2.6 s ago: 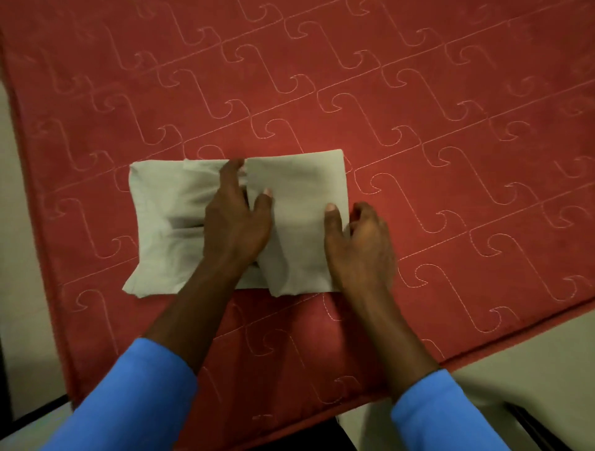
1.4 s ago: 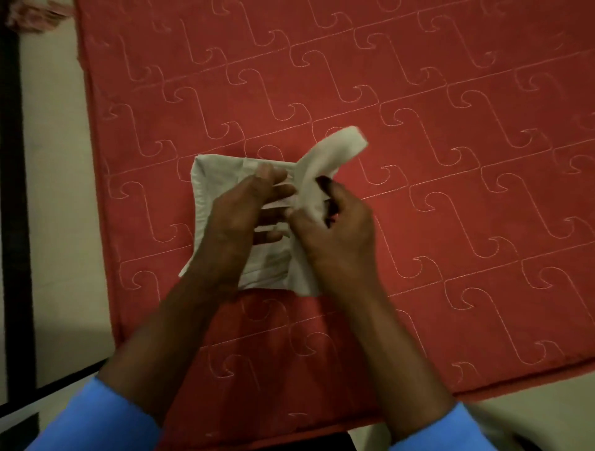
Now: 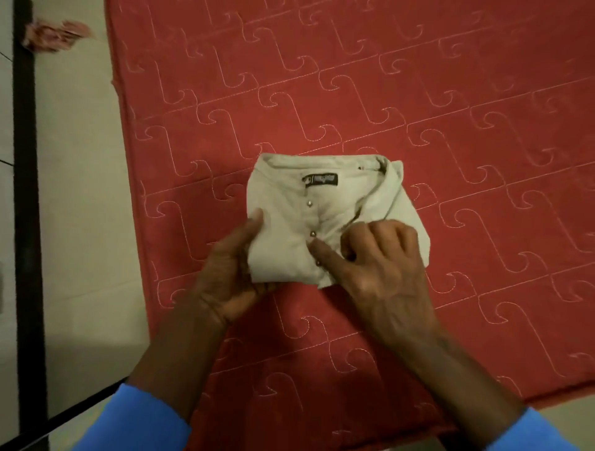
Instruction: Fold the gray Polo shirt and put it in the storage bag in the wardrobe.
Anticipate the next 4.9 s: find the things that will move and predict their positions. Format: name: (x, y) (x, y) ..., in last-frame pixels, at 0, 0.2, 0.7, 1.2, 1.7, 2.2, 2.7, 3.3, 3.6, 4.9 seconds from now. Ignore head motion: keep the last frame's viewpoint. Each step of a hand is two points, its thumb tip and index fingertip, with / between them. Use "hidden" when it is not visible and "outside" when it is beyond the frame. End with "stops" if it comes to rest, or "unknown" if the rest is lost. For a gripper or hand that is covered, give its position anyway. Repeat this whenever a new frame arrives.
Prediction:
gray polo shirt: (333, 219) (328, 251) (331, 252) (330, 250) (330, 248) (331, 246) (332, 246) (331, 243) (329, 246) (327, 248)
left hand: (262, 215)/(291, 220) (283, 259)/(281, 249) (317, 254)/(313, 238) (307, 244)/(310, 235) (307, 241)/(313, 228) (316, 245)/(324, 224) (315, 243)/(325, 220) (311, 271)/(308, 260) (321, 266)/(311, 257) (306, 268)/(313, 264)
right hand: (348, 244)/(325, 231) (354, 312)/(334, 272) (350, 249)/(366, 236) (314, 254)/(317, 251) (317, 250)/(324, 244) (319, 251)/(329, 233) (319, 252)/(329, 232) (319, 271)/(325, 256) (330, 266)/(338, 262) (320, 294)/(328, 289)

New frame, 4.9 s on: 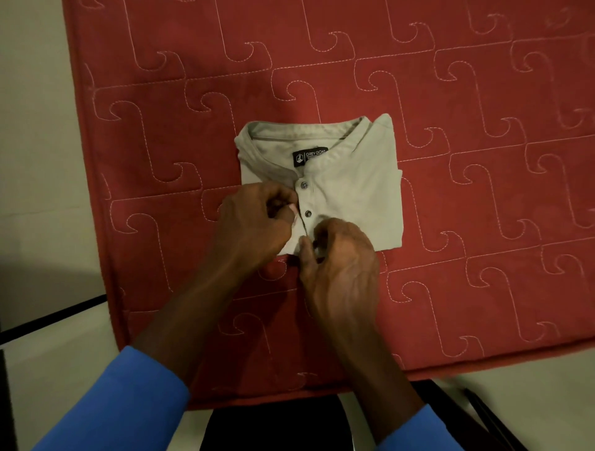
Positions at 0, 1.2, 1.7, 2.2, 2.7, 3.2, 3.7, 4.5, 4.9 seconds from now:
left hand: (293, 206)/(301, 202) (301, 236)/(300, 226) (304, 235)/(302, 224) (303, 232)/(302, 223) (307, 237)/(302, 218) (304, 236)/(304, 215) (311, 236)/(308, 220) (304, 233)/(300, 218) (304, 232)/(298, 224)
right hand: (305, 237)/(314, 233) (306, 242)/(320, 237) (309, 239)/(311, 246) (318, 241)/(327, 237) (318, 241)/(326, 238) (320, 242)/(328, 244) (319, 242)/(325, 243) (317, 243)/(321, 243) (317, 242)/(329, 245)

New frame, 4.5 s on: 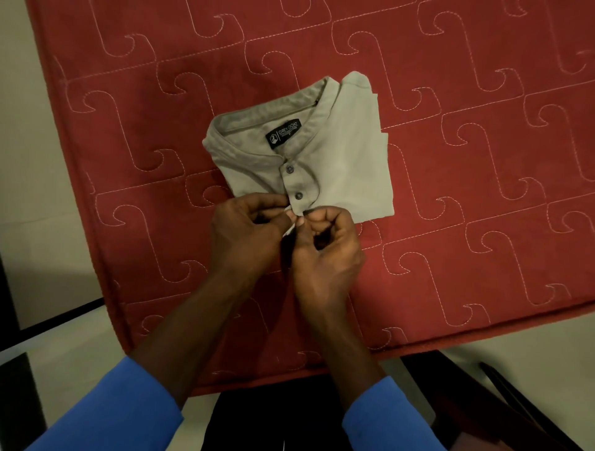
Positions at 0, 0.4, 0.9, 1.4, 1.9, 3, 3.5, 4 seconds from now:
left hand: (292, 212)/(287, 197) (293, 211)/(285, 202) (291, 213)/(294, 196) (241, 151)/(241, 113) (224, 121)/(211, 137) unknown
right hand: (306, 221)/(309, 220) (306, 220)/(318, 221) (301, 216)/(300, 211) (294, 198)/(313, 160) (268, 214)/(322, 149) unknown

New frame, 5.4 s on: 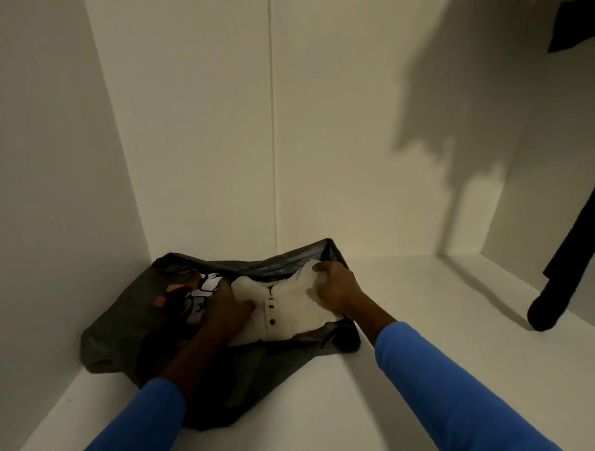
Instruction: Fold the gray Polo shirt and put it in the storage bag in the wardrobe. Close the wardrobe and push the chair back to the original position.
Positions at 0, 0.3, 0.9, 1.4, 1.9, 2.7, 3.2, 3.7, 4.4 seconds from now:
gray polo shirt: (282, 305) (281, 309) (281, 296) (271, 281) hidden hidden hidden hidden hidden
dark gray fabric storage bag: (214, 330) (214, 330) (217, 327) (224, 313) (240, 310) (226, 301) (257, 387) stops
left hand: (252, 304)/(234, 284) (299, 315)/(298, 294) (298, 290)/(294, 277) (286, 343)/(289, 300) (269, 250)/(266, 240) (331, 254)/(322, 249) outside unknown
right hand: (319, 290)/(317, 269) (304, 273)/(320, 259) (324, 312)/(313, 304) (348, 253)/(349, 259) (341, 247)/(358, 258) (357, 222)/(355, 215) (293, 450)/(277, 401) unknown

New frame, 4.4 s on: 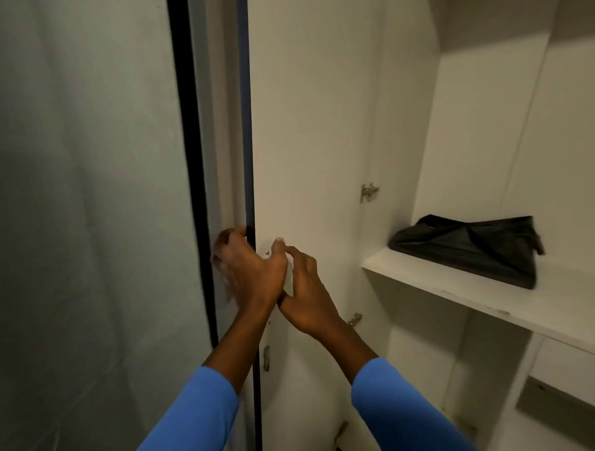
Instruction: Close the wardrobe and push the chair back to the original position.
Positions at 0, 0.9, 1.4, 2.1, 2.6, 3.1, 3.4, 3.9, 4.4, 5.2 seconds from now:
pale wood wardrobe door: (311, 214) (427, 223) (444, 207) (439, 239) stops
left hand: (279, 238)/(249, 229) (550, 266)/(534, 219) (554, 262)/(541, 220) unknown
right hand: (267, 288)/(287, 242) (548, 277)/(546, 264) (553, 267)/(549, 261) unknown

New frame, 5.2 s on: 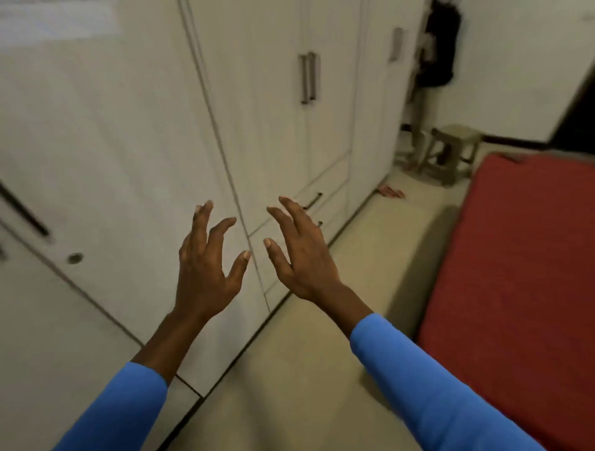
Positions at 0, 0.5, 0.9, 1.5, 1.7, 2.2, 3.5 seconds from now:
left hand: (247, 252)/(233, 221) (504, 399)/(508, 368) outside unknown
right hand: (268, 239)/(273, 208) (549, 419)/(574, 402) outside unknown

